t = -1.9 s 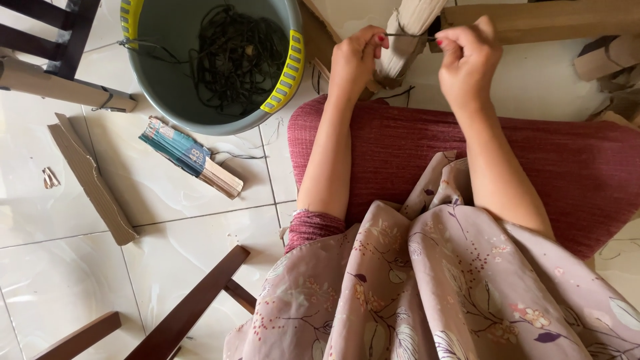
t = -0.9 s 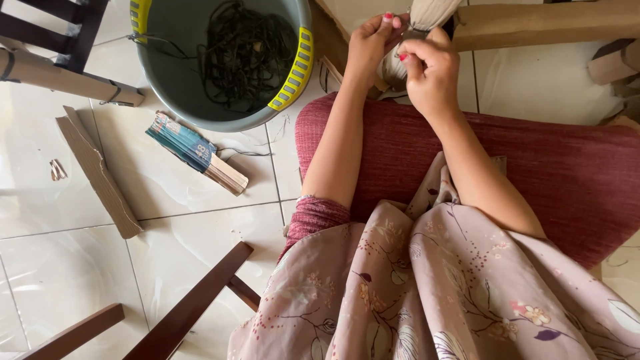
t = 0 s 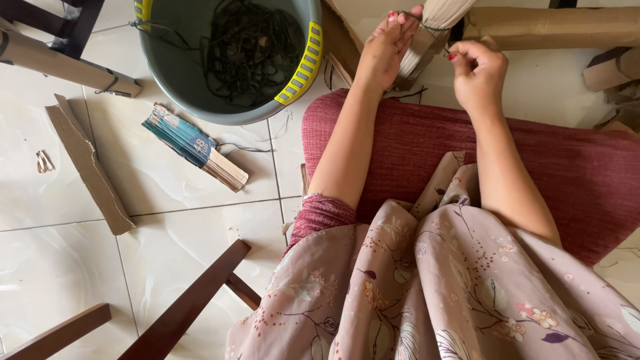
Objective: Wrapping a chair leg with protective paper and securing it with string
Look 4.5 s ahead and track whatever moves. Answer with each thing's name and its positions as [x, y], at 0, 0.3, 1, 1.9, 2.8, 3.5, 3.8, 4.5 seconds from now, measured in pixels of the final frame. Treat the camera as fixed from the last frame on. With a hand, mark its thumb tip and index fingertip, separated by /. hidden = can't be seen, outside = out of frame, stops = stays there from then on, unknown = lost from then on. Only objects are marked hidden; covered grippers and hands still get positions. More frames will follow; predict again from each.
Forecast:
left hand: [397, 13]/[404, 24] [417, 38]/[419, 7] [415, 28]/outside [418, 32]/[405, 13] [416, 32]/[420, 30] [414, 30]/[416, 28] [415, 35]/[418, 31] [414, 42]/[409, 13]
right hand: [456, 54]/[448, 53] [445, 61]/[441, 60] [438, 51]/[433, 57] [438, 17]/[434, 12] [428, 35]/[448, 34] [423, 30]/[423, 26] [429, 33]/[427, 33] [435, 36]/[425, 29]

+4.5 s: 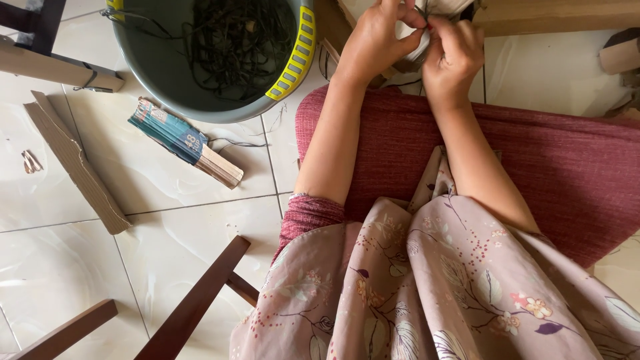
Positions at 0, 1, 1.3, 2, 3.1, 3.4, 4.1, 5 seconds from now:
black string: [409, 83] [409, 83] [409, 83] [409, 83] [409, 83] [409, 83] [413, 81] [422, 89]
folded brown cardboard strip: [332, 24] [332, 24] [332, 24] [332, 24] hidden hidden [369, 70] [370, 56]
left hand: [417, 33]/[412, 1] [422, 32]/outside [423, 28]/outside [411, 17]/[388, 4] unknown
right hand: [441, 26]/[430, 19] [443, 31]/[433, 32] [445, 28]/[436, 27] [449, 38]/[445, 36] [385, 122]/[402, 96] [404, 114]/[400, 113] [373, 98]/[377, 93] [415, 85]/[420, 77]

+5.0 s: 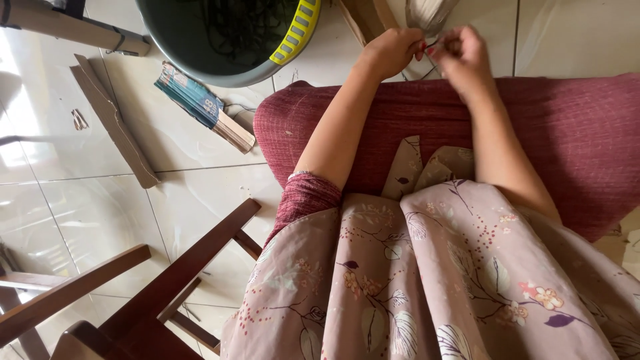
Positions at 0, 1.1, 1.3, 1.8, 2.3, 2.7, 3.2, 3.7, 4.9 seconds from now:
black string: hidden [508, 25] [509, 20] [513, 11] [503, 22] [479, 35] [446, 40] [494, 8] [480, 58]
black string: [428, 52] [365, 34] [368, 48] stops
left hand: [417, 41]/[416, 55] [387, 86]/[372, 68] [402, 70]/[387, 72] [415, 64]/[401, 56] [427, 65]/[418, 53] [448, 37]/[451, 47] [430, 46]/[434, 55] [416, 49]/[405, 52] [406, 9]/outside
right hand: [436, 50]/[442, 40] [516, 29]/[517, 27] [514, 31]/[510, 27] [522, 16]/[545, 0] [512, 26]/[524, 15] [487, 40]/[494, 32] [458, 43]/[451, 47] [525, 37]/[526, 37] [476, 15]/[486, 24]

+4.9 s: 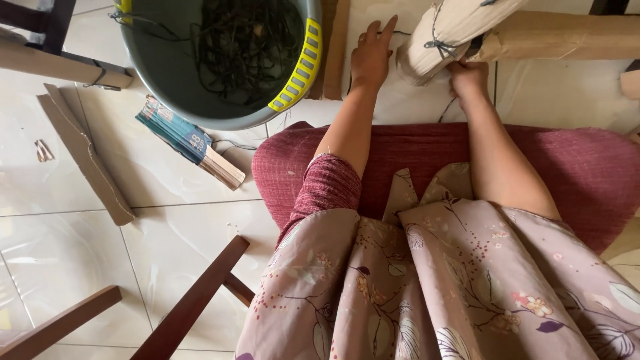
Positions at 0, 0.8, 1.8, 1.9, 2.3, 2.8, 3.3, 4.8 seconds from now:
black string: [450, 98] [395, 32] [426, 78] [427, 78] [426, 80] [418, 77] [414, 75] [418, 62]
left hand: [381, 50]/[391, 19] [365, 42]/[374, 45] [411, 90]/[428, 82] [412, 91]/[428, 84] [414, 80]/[422, 84] [408, 75]/[410, 69] [408, 75]/[405, 62] [380, 60]/[395, 66]
right hand: [445, 60]/[454, 69] [447, 59]/[443, 68] [423, 91]/[423, 90] [422, 92]/[422, 93] [429, 89]/[432, 76] [427, 81]/[423, 87] [417, 80]/[418, 83] [443, 68]/[435, 66]

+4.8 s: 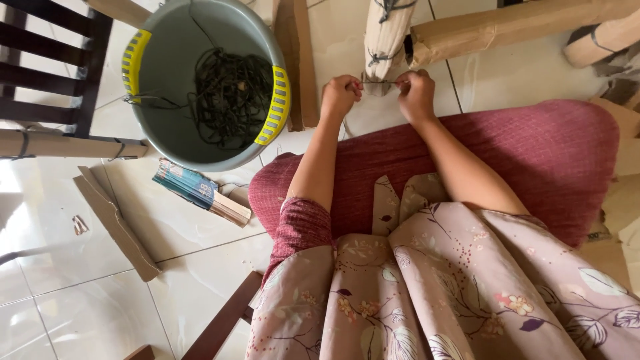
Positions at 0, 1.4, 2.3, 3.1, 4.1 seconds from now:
left hand: [346, 87]/[361, 90] [376, 85]/[375, 85] [357, 85]/[362, 86] [367, 83]/[366, 79] [374, 82]/[370, 81]
right hand: [404, 82]/[396, 82] [397, 89]/[391, 89] [374, 96]/[365, 95] [390, 107]/[378, 97] [382, 87]/[388, 83]

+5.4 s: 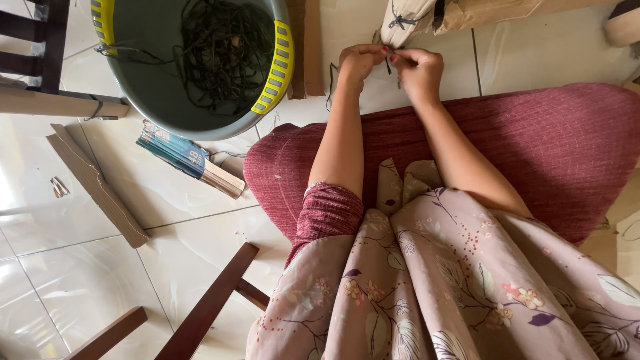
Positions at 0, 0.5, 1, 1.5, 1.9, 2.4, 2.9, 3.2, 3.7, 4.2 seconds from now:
black string: [388, 55] [385, 53] [380, 49] [382, 49] [379, 43] [378, 42] [379, 42] [382, 46] [383, 46] [385, 51]
left hand: [388, 53]/[385, 49] [385, 54]/[384, 48] [379, 50]/[379, 52] [378, 52]/[380, 61] [380, 52]/[383, 53] [380, 55]/[384, 53] [378, 55]/[384, 59] [378, 53]/[383, 53] [380, 53]/[383, 50] [373, 46]/[378, 42]
right hand: [392, 56]/[393, 52] [382, 64]/[384, 61] [378, 56]/[384, 61] [384, 54]/[383, 54] [383, 54]/[384, 51] [383, 56]/[387, 54] [383, 61]/[388, 55] [384, 57]/[387, 56] [384, 58]/[384, 52] [391, 63]/[390, 57]

